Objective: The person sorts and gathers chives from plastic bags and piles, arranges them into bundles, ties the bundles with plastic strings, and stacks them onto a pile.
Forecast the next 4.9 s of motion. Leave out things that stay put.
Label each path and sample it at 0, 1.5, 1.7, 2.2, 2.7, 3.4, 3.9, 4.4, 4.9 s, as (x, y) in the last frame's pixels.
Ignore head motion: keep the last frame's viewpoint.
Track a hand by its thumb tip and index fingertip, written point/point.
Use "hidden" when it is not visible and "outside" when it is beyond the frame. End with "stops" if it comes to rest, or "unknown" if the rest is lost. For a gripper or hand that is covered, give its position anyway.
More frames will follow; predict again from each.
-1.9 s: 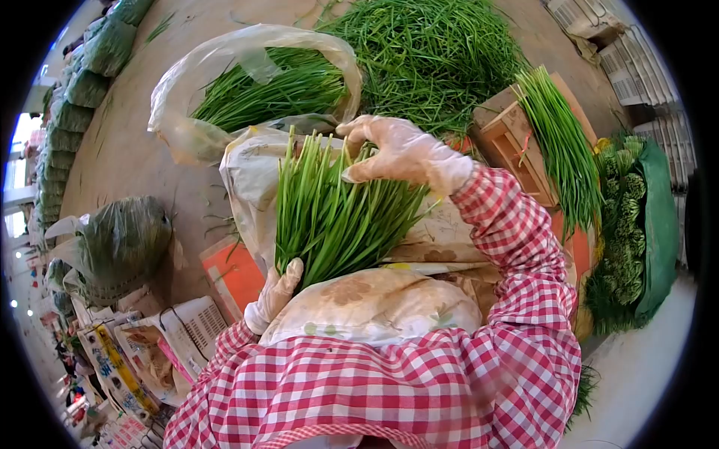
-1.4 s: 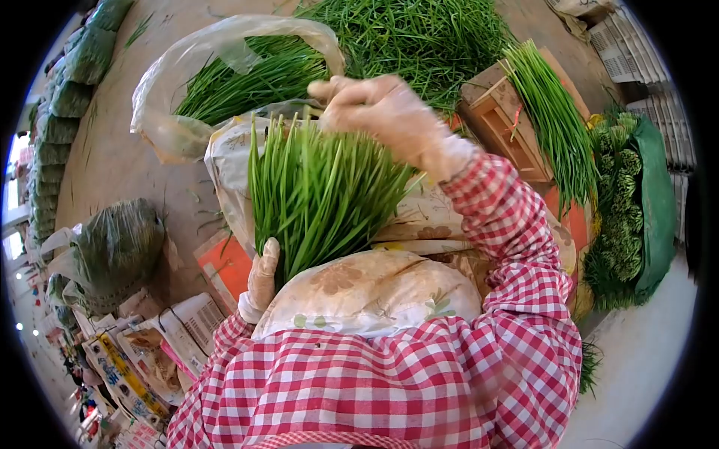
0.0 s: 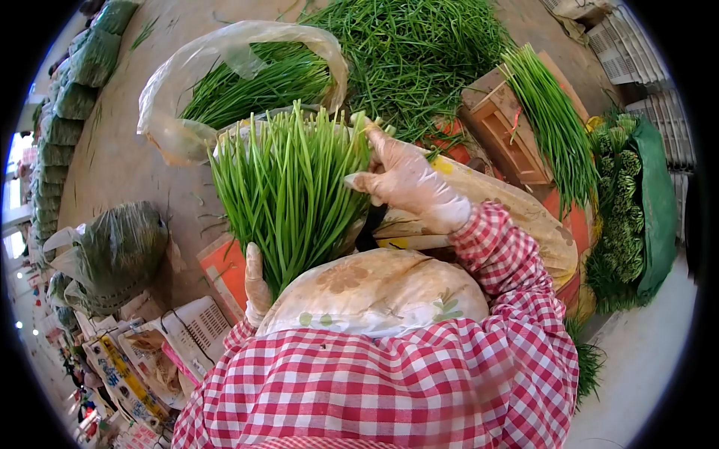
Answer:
large bunch of green chives: (292, 200) (312, 197) (313, 194) (351, 188) (331, 196) (290, 195) (272, 201) (305, 193) (309, 204)
left hand: (248, 244)/(278, 223) (290, 267)/(275, 234) (305, 265)/(297, 237) (294, 252)/(286, 189) (255, 232)/(307, 214) (260, 265)/(290, 236) (268, 276)/(283, 269) (283, 267)/(298, 249) (297, 272)/(311, 240)
right hand: (349, 176)/(363, 114) (449, 127)/(441, 155) (392, 193)/(397, 203) (334, 157)/(325, 159) (421, 100)/(398, 92) (407, 106)/(411, 96) (335, 188)/(321, 151) (420, 35)/(434, 5) (306, 141)/(306, 119)

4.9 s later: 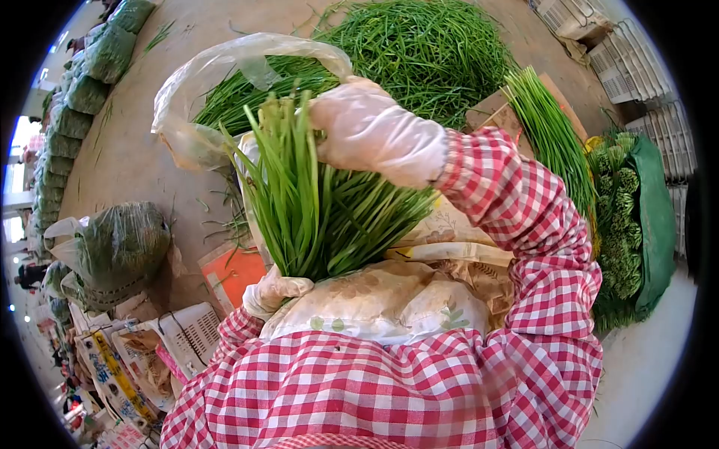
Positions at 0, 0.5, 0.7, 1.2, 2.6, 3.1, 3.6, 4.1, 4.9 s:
large bunch of green chives: (320, 211) (326, 200) (313, 200) (296, 211) (321, 212) (335, 207) (329, 203) (340, 203) (351, 211)
left hand: (305, 276)/(320, 247) (290, 265)/(307, 244) (286, 254)/(314, 240) (251, 253)/(278, 239) (268, 280)/(294, 261) (288, 279)/(309, 270) (308, 294)/(312, 269) (303, 263)/(306, 256) (327, 269)/(332, 244)
right hand: (323, 149)/(323, 130) (415, 33)/(413, 20) (362, 113)/(374, 89) (344, 201)/(345, 177) (427, 69)/(438, 76) (356, 108)/(342, 102) (376, 95)/(367, 91) (459, 37)/(429, 44) (451, 165)/(445, 170)

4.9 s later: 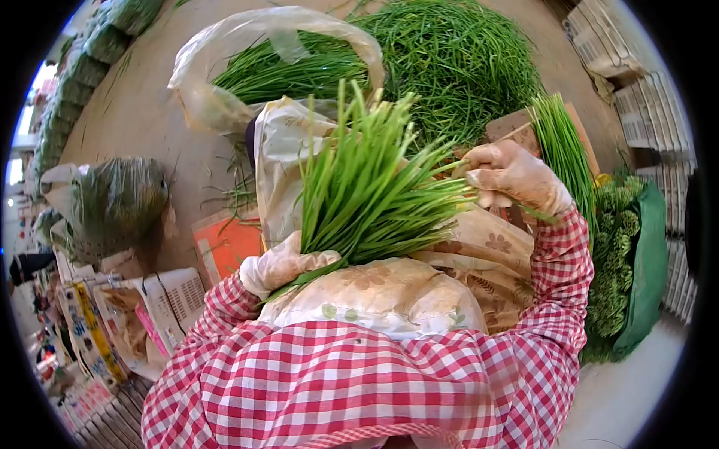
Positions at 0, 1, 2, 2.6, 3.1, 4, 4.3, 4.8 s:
large bunch of green chives: (365, 200) (378, 222) (313, 185) (316, 177) (319, 182) (343, 174) (338, 179) (326, 172)
left hand: (332, 254)/(339, 230) (351, 266)/(361, 243) (242, 213)/(278, 195) (242, 212)/(277, 189) (252, 211)/(286, 184) (309, 252)/(315, 199) (290, 251)/(307, 208) (273, 240)/(303, 221)
right hand: (475, 173)/(467, 177) (352, 196)/(365, 186) (490, 119)/(504, 109) (433, 165)/(440, 135) (447, 131)/(440, 135) (390, 78)/(389, 87) (374, 91)/(375, 104) (495, 116)/(488, 124)

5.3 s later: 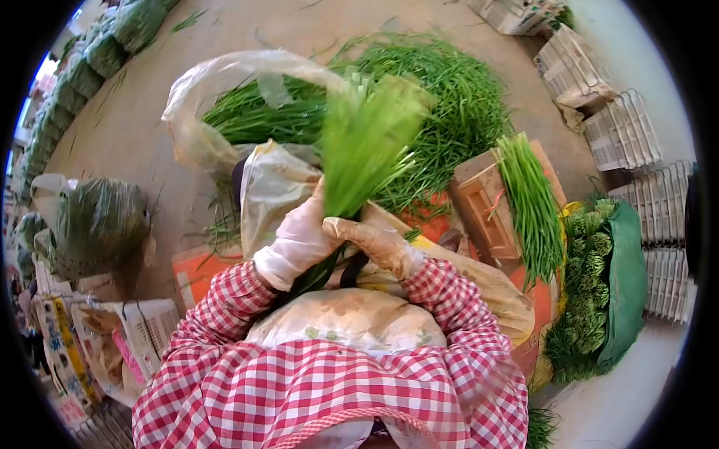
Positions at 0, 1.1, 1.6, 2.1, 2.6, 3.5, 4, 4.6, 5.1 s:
large bunch of green chives: (357, 168) (487, 229) (464, 236) (445, 242) (433, 255) (499, 211) (384, 195) (366, 201) (371, 210)
left hand: (348, 225)/(337, 187) (322, 120)/(331, 119) (424, 214)/(417, 202) (389, 193)/(385, 201) (383, 97)/(391, 79) (391, 194)/(411, 173) (336, 132)/(368, 118) (311, 129)/(379, 101) (321, 137)/(370, 132)
right hand: (332, 225)/(326, 206) (500, 269)/(478, 272) (457, 284)/(435, 279) (456, 292)/(427, 286) (452, 299)/(428, 299) (521, 258)/(473, 231) (391, 253)/(366, 227) (407, 189)/(398, 169) (412, 185)/(413, 172)

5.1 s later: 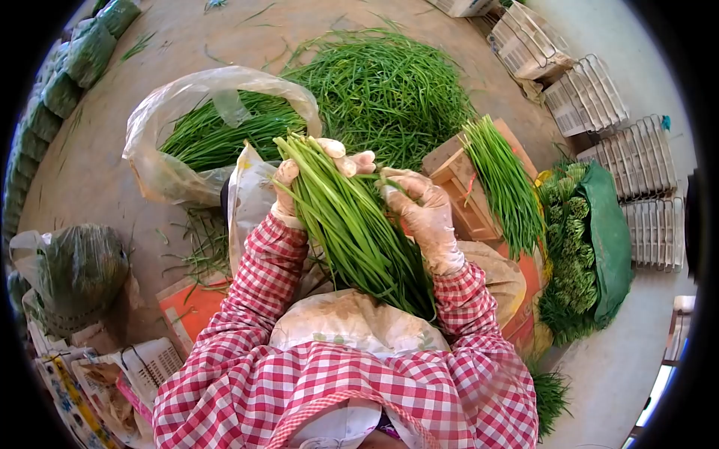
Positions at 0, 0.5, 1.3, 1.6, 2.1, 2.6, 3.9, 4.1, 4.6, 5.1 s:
large bunch of green chives: (354, 224) (352, 210) (389, 254) (393, 258) (320, 72) (502, 117) (516, 166) (512, 176) (503, 183) (498, 179)
slim bunch of green chives: (503, 183) (503, 183) (503, 183) (503, 183) (503, 183) (503, 183) (503, 183) (515, 193) (500, 186) (497, 177)
red plastic string: (470, 189) (470, 189) (470, 189) (470, 189) (470, 189) (470, 189) (470, 189) (470, 189) (516, 148) (500, 137)
left hand: (293, 158)/(341, 145) (315, 148)/(353, 125) (366, 170)/(375, 162) (349, 168)/(367, 165) outside (490, 67)/(502, 53) (514, 117)/(518, 115) (518, 146)/(524, 137) (507, 157)/(498, 156) (501, 159)/(496, 158)
right hand: (389, 191)/(388, 178) (359, 144)/(358, 132) (374, 195)/(391, 184) (327, 175)/(325, 125) (390, 202)/(401, 172) (367, 126)/(459, 44) (483, 166)/(508, 149) (486, 169)/(511, 155) (521, 142)/(528, 147) (499, 137)/(497, 142)

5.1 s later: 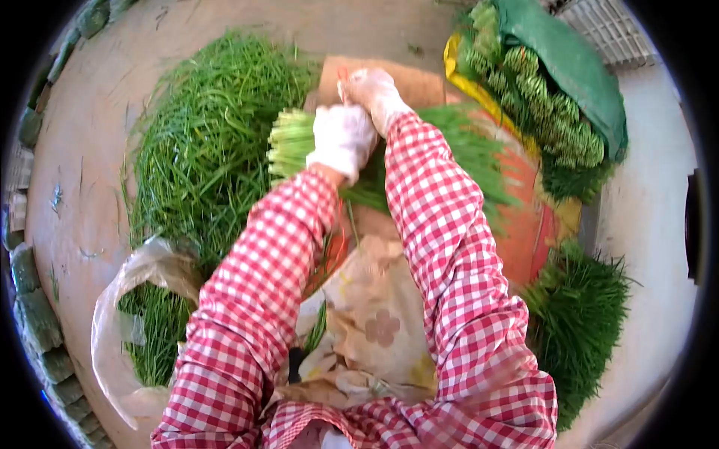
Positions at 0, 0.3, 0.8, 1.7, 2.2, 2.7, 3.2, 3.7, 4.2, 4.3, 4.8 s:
large bunch of green chives: (382, 159) (377, 163) (377, 163) (377, 163) (377, 163) (377, 163) (377, 163) (377, 163) (377, 163) (377, 163) (389, 175)
slim bunch of green chives: (382, 148) (379, 157) (379, 157) (379, 157) (379, 157) (379, 157) (379, 157) (379, 157) (379, 157) (379, 157) (392, 168)
red plastic string: (343, 88) (343, 214) (340, 209) (358, 138) (329, 163) (330, 164) (332, 165) (333, 163) (342, 165) (348, 146) (386, 173)
left hand: (365, 126)/(358, 129) (366, 119)/(367, 105) (334, 232)/(354, 226) (356, 147)/(366, 149) (331, 116)/(337, 120) (340, 112)/(342, 124) (338, 112)/(342, 124) (342, 112)/(345, 124) (360, 108)/(354, 103) (369, 112)/(349, 67) (342, 219)/(327, 143)
right hand: (342, 89)/(346, 96) (349, 83)/(346, 86) (340, 88)/(342, 94) (332, 108)/(338, 108) (332, 113)/(336, 113) (338, 108)/(338, 109) (342, 108)/(341, 109) (344, 112)/(339, 113) (360, 107)/(357, 115) (365, 110)/(362, 117) (436, 152)/(425, 154)

